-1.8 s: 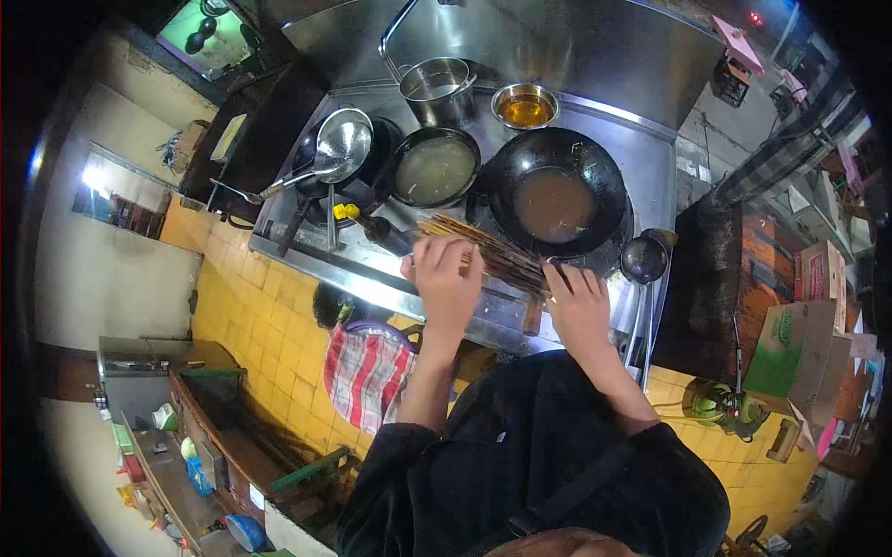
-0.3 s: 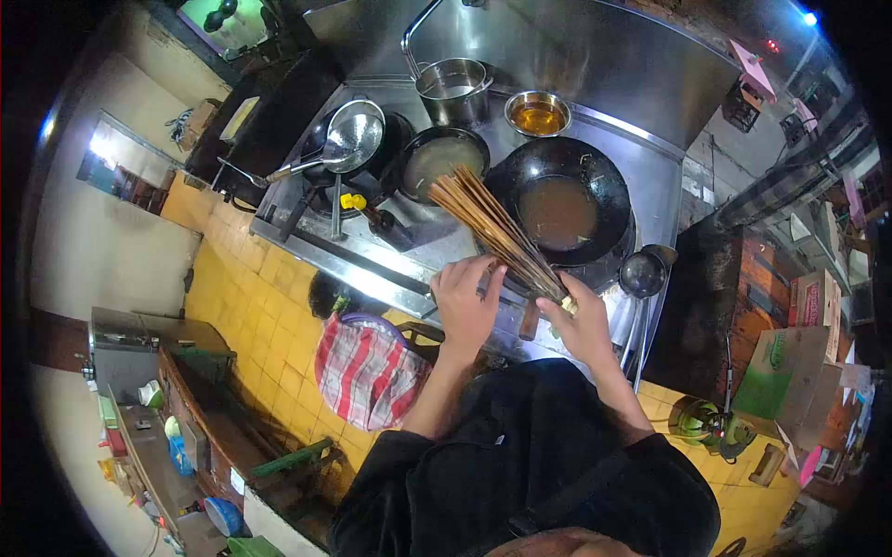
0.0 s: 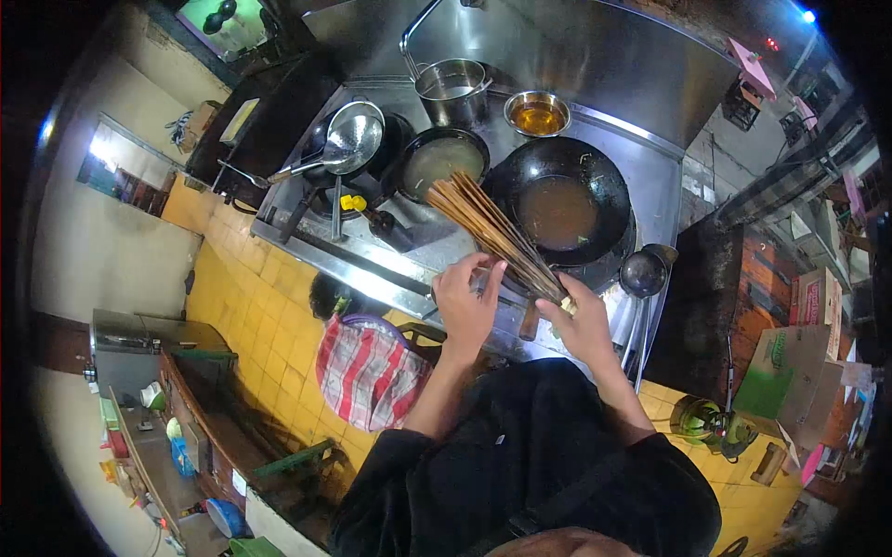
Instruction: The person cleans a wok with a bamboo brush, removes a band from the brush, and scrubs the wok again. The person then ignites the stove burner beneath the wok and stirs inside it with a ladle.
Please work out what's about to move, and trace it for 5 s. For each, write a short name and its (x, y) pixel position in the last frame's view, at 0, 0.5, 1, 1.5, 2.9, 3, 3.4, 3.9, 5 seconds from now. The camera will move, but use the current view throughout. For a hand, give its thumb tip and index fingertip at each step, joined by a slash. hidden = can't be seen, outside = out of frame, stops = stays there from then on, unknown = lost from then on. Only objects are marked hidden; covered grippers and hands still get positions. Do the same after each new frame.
bamboo wok brush: (499, 238) (501, 232) (498, 233) (495, 227) (495, 229) (492, 231) (489, 227) (509, 221) (493, 249)
left hand: (500, 266)/(490, 259) (492, 262)/(486, 258) (493, 261)/(490, 257) (486, 255)/(481, 252) (486, 256)/(483, 251) (485, 257)/(482, 253) (482, 255)/(477, 252) (484, 258)/(484, 254) (489, 271)/(482, 269)
right hand: (541, 304)/(557, 276) (539, 302)/(549, 281) (538, 300)/(547, 282) (525, 301)/(535, 282) (532, 296)/(542, 279) (529, 297)/(541, 278) (518, 301)/(528, 286) (535, 293)/(542, 284) (529, 309)/(535, 296)

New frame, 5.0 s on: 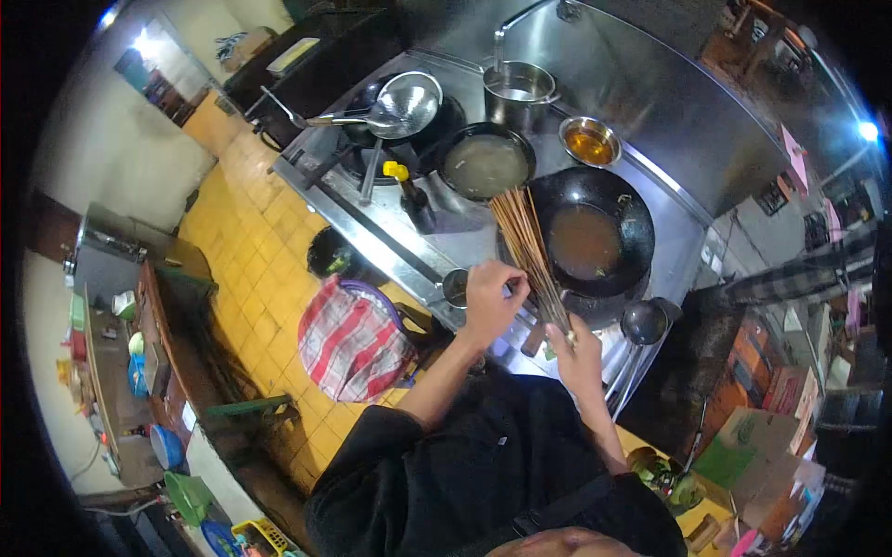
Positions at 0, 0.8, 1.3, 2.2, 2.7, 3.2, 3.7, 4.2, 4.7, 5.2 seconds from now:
bamboo wok brush: (534, 262) (573, 260) (603, 276) (629, 264) (632, 242) (631, 245) (621, 232) (626, 255) (619, 223) (635, 247)
left hand: (526, 282)/(520, 278) (389, 282)/(394, 279) (302, 254)/(281, 238) (550, 341)/(542, 336) (546, 341)/(539, 335) (552, 339)/(540, 334) stops
right hand: (552, 329)/(558, 317) (594, 323)/(617, 303) (609, 299)/(615, 294) (628, 295)/(634, 281) (628, 272)/(631, 257) (625, 278)/(629, 275) (624, 270)/(624, 264) (615, 278)/(617, 272) (620, 261)/(623, 247) (632, 272)/(636, 272)

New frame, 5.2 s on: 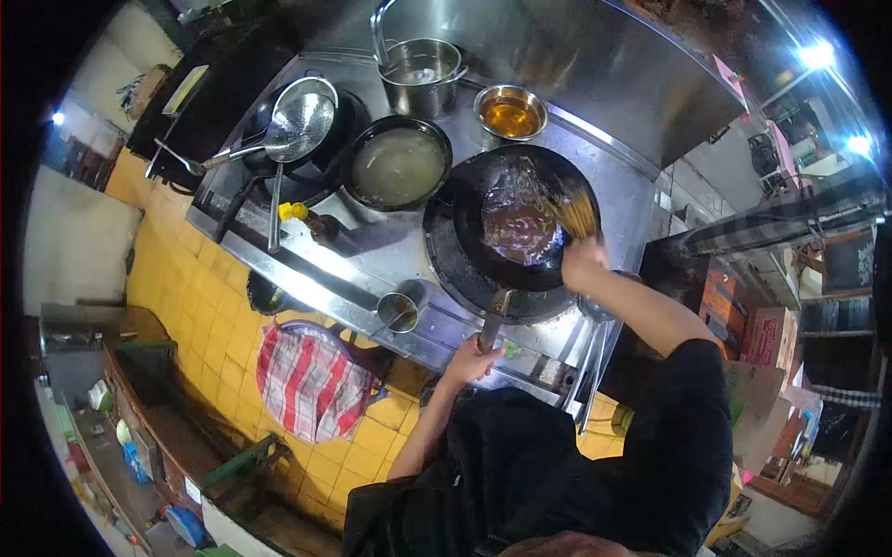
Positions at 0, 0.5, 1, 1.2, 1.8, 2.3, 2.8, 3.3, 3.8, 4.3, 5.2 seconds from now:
bamboo wok brush: (580, 227) (561, 271) (582, 233) (532, 280) (549, 266) (568, 236) (582, 224) (578, 212) (574, 204) (559, 210) (566, 277)
right hand: (580, 257)/(585, 254) (579, 295)/(582, 293) (595, 263)/(596, 264) (554, 312)/(554, 308) (553, 299)/(552, 298) (570, 267)/(570, 270) (586, 256)/(588, 257) (586, 251)/(585, 246) (588, 234)/(587, 234) (572, 239)/(571, 240) (605, 286)/(606, 286)

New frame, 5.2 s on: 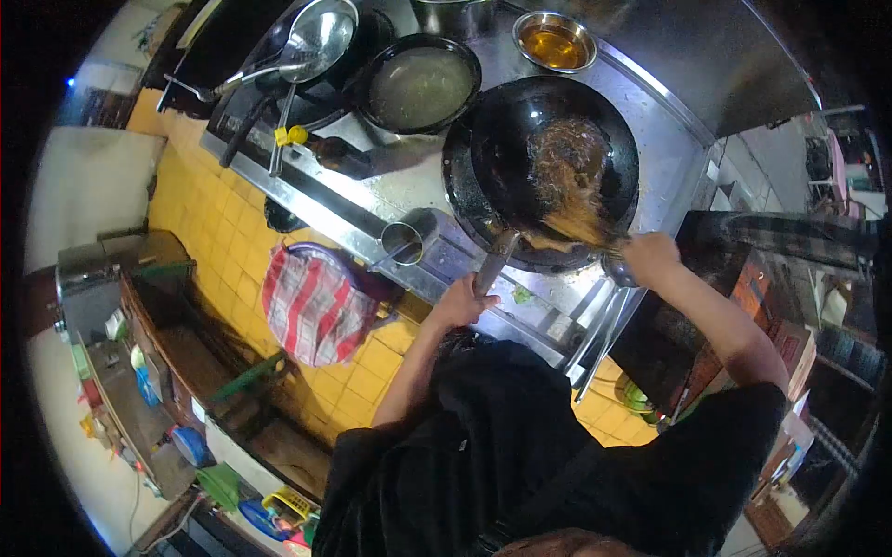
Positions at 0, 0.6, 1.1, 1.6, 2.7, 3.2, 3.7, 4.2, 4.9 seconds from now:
bamboo wok brush: (591, 234) (614, 151) (590, 129) (601, 140) (606, 198) (601, 188) (595, 162) (604, 167) (581, 223)
right hand: (633, 254)/(634, 254) (635, 184)/(639, 185) (609, 166)/(613, 165) (610, 179)/(615, 171) (610, 238)/(612, 236) (600, 225)/(603, 228) (604, 201)/(605, 202) (607, 207)/(613, 206) (584, 259)/(590, 248)

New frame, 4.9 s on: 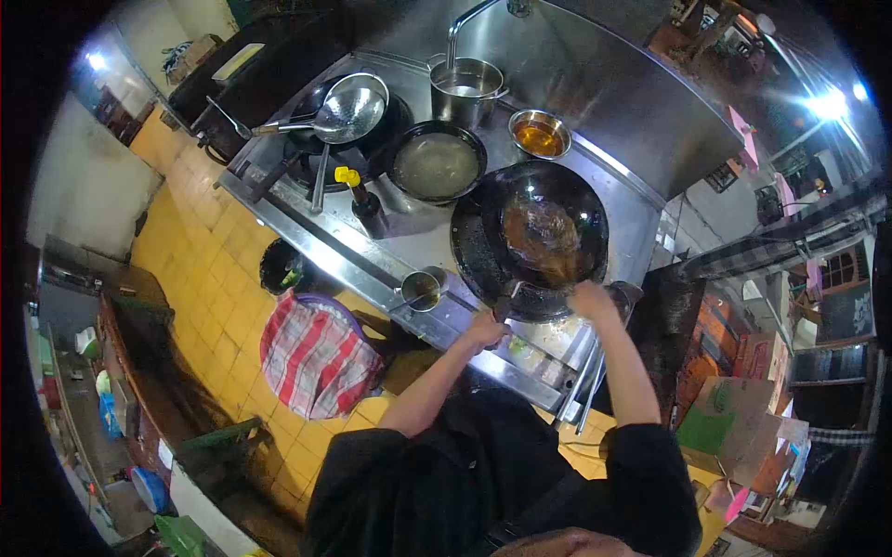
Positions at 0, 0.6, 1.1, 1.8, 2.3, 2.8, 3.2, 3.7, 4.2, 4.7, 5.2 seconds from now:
bamboo wok brush: (566, 274) (602, 325) (578, 357) (566, 360) stops
large black wok with handle: (544, 224) (539, 228) (538, 210) (501, 195) (508, 201) (547, 240) (549, 231) stops
long-necked gas lighter: hidden (673, 410) (673, 410) (673, 410) (673, 410) (666, 409) (615, 496) (557, 547) (536, 556) (536, 550) (609, 488)
left hand: (507, 329)/(500, 331) (501, 355)/(494, 356) (484, 349)/(485, 344) (452, 347)/(461, 345) (472, 356)/(474, 349) (505, 369)/(497, 368) (520, 343)/(509, 350) (492, 403)/(497, 405) (431, 335)/(440, 334) (445, 331)/(452, 330) (450, 372)/(453, 376)
right hand: (574, 296)/(577, 289) (579, 380)/(592, 363) (556, 397)/(574, 390) (562, 398)/(584, 387) (670, 416)/(671, 420) (655, 433)/(661, 429) (603, 506)/(606, 508) (543, 550)/(539, 556) outside outside (604, 504)/(600, 505)

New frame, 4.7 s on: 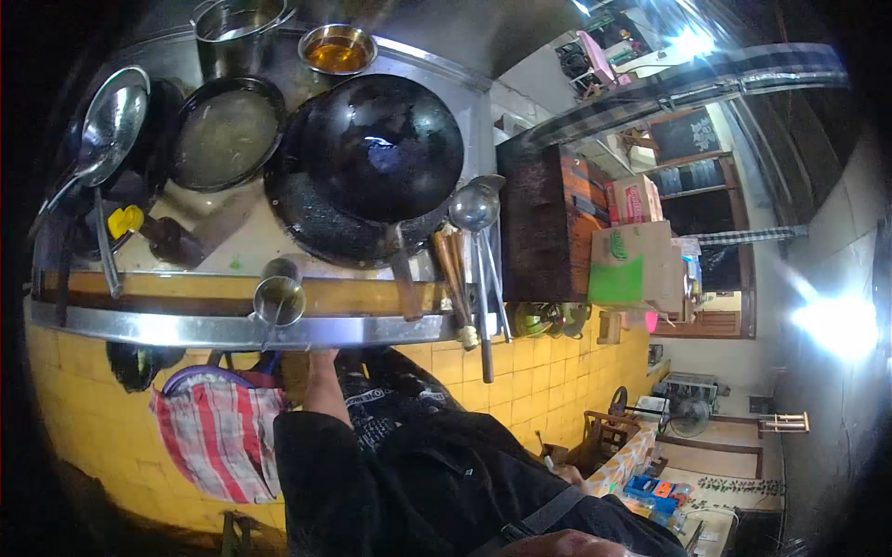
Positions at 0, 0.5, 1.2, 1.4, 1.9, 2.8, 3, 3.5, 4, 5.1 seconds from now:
large black wok with handle: (382, 149) (382, 149) (396, 146) (394, 149) (353, 125) (386, 117) (395, 120) (430, 157) (479, 186) (701, 321)
long-necked gas lighter: (546, 455) (569, 371) (533, 226) (523, 199) (455, 138) (378, 181) (408, 174) (575, 245) (589, 260) (589, 260)
left hand: (317, 316)/(323, 311) (352, 357)/(357, 358) (427, 266)/(423, 278) (412, 291)/(405, 301) (422, 298)/(419, 309) (419, 311)/(411, 318) (417, 314)/(412, 318) (391, 333)/(387, 332) (411, 301)/(402, 315) (649, 355)/(642, 362)
right hand: (563, 455)/(559, 458) (574, 386)/(570, 389) (548, 251)/(545, 247) (541, 223)/(539, 217) (484, 154)/(481, 150) (388, 180)/(388, 174) (430, 168)/(429, 169) (585, 264)/(588, 258) (565, 302)/(579, 294) (674, 432)/(696, 406)

